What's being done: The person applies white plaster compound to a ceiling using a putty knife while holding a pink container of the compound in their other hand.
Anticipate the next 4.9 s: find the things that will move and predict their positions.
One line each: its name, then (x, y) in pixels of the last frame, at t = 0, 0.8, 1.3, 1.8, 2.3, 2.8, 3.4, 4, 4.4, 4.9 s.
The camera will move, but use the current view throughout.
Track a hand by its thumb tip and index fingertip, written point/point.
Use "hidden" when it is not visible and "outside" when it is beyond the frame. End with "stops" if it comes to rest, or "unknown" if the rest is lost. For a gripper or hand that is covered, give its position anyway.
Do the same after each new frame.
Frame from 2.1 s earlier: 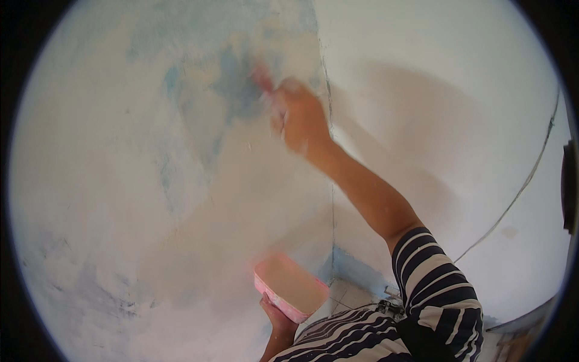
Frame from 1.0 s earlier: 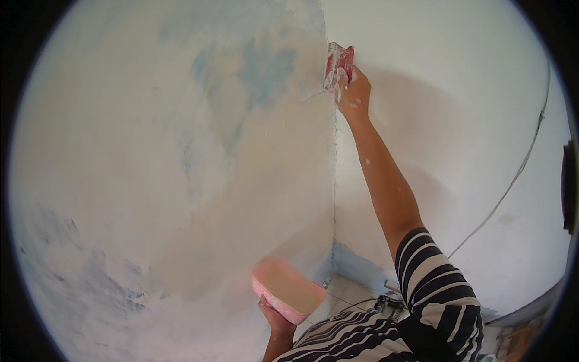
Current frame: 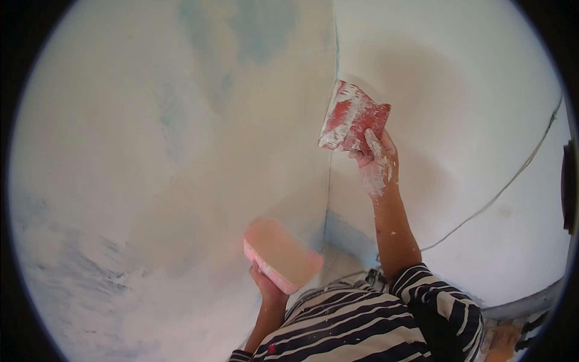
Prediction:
pink plastic plaster container: (281, 256) (289, 244) (282, 248) (273, 258) (266, 255) (268, 260) (269, 255) (268, 277) (260, 308) (272, 311)
red putty knife: (353, 119) (327, 223) (295, 241) (270, 258) (266, 262) (271, 256) (287, 233) (292, 234) (271, 98) (207, 52)
left hand: (252, 260)/(267, 243) (255, 247)/(277, 229) (262, 248)/(275, 235) (247, 256)/(258, 245) (240, 255)/(252, 243) (237, 256)/(258, 241) (240, 256)/(259, 242) (241, 277)/(255, 264) (230, 315)/(244, 298) (242, 323)/(253, 304)
right hand: (367, 131)/(361, 120) (342, 231)/(344, 212) (308, 252)/(306, 235) (286, 264)/(280, 248) (282, 266)/(280, 250) (284, 260)/(280, 246) (300, 240)/(300, 222) (298, 232)/(298, 220) (274, 88)/(278, 76) (218, 64)/(211, 29)

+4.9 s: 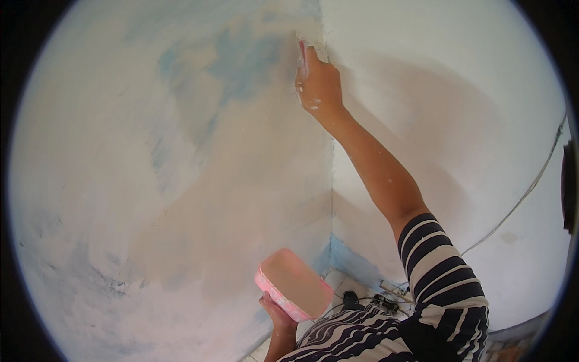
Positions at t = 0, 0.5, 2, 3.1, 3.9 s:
red putty knife: (303, 58) (370, 63) (345, 122) (335, 128) (358, 118)
right hand: (309, 69)/(310, 42) (361, 69)/(365, 55) (337, 129)/(340, 104) (328, 135)/(331, 109) (351, 121)/(352, 102)

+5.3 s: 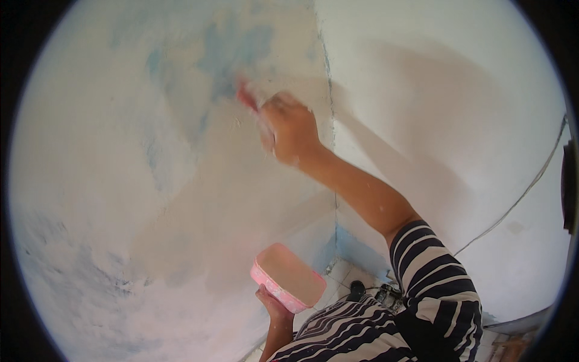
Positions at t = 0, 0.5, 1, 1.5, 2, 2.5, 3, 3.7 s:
pink plastic plaster container: (288, 278) (287, 277) (290, 275) (291, 276) (287, 280) (287, 276) (299, 240) (244, 312)
red putty knife: (249, 98) (308, 80) (353, 77) (337, 94) (306, 121) (332, 150) (334, 158) (282, 169)
left hand: (260, 283)/(271, 268) (258, 283)/(270, 267) (261, 282)/(273, 267) (263, 286)/(273, 271) (258, 291)/(267, 275) (257, 287)/(266, 271) (268, 252)/(279, 237) (223, 324)/(229, 308)
right hand: (278, 102)/(270, 82) (305, 90)/(302, 69) (350, 88)/(353, 80) (332, 104)/(331, 96) (309, 135)/(307, 123) (352, 150)/(341, 140) (348, 156)/(340, 152) (277, 178)/(277, 162)

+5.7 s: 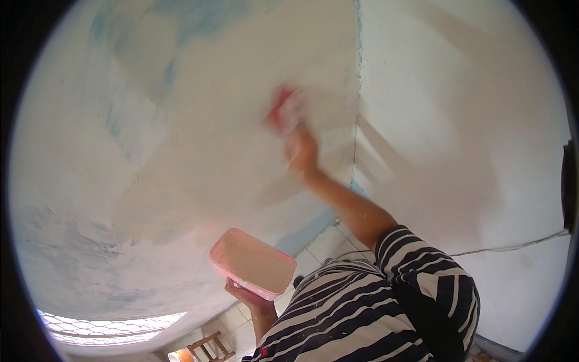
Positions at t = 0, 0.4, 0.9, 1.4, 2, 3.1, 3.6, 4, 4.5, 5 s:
red putty knife: (285, 110) (296, 120) (257, 161) (246, 155) (304, 109) (345, 72) (348, 51) (249, 82) (274, 66) outside
right hand: (288, 144)/(284, 117) (297, 145)/(298, 117) (272, 176)/(257, 159) (270, 168)/(257, 146) (287, 132)/(287, 103) (315, 99)/(317, 71) (316, 81)/(313, 64) (256, 111)/(246, 80) (264, 109)/(231, 72) (365, 8)/outside

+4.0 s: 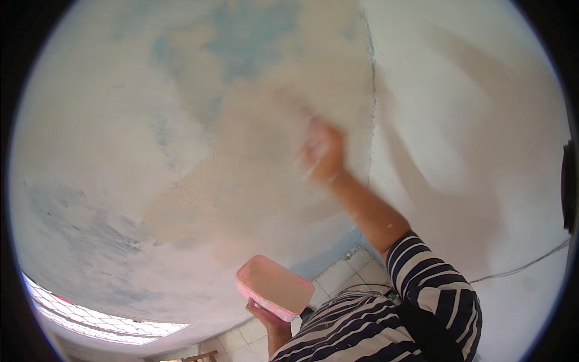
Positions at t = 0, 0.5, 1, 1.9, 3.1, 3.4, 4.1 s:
pink plastic plaster container: (275, 288) (278, 284) (283, 284) (279, 284) (285, 281) (286, 282) (297, 283)
red putty knife: (297, 109) (328, 95) (410, 23) (344, 26) (356, 26) (324, 19) (312, 27)
left hand: (249, 298)/(258, 281) (248, 290)/(261, 273) (252, 290)/(267, 275) (247, 287)/(264, 272) (255, 284)/(270, 269) (257, 286)/(271, 270) (270, 289)/(281, 271)
right hand: (301, 136)/(294, 106) (315, 131)/(292, 95) (398, 48)/(399, 22) (368, 59)/(365, 26) (356, 54)/(353, 22) (357, 44)/(352, 22) (341, 56)/(338, 21)

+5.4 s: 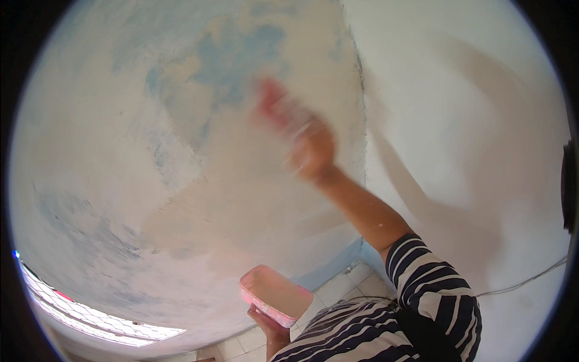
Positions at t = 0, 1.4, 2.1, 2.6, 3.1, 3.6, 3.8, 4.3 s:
pink plastic plaster container: (276, 295) (284, 295) (288, 269) (276, 280) (269, 284) (273, 283) (277, 281) (281, 272)
red putty knife: (280, 108) (304, 190) (332, 277) (324, 252) (305, 280) (290, 305) (291, 307) (303, 285)
left hand: (249, 304)/(261, 289) (258, 301)/(269, 286) (263, 265)/(278, 256) (245, 267)/(266, 262) (242, 268)/(261, 265) (249, 268)/(266, 260) (255, 266)/(274, 262) (257, 260)/(276, 256)
right hand: (290, 131)/(281, 101) (321, 202)/(312, 191) (353, 283)/(334, 281) (341, 253)/(343, 227) (316, 274)/(308, 255) (297, 298)/(287, 284) (294, 299)/(292, 284) (315, 280)/(312, 263)

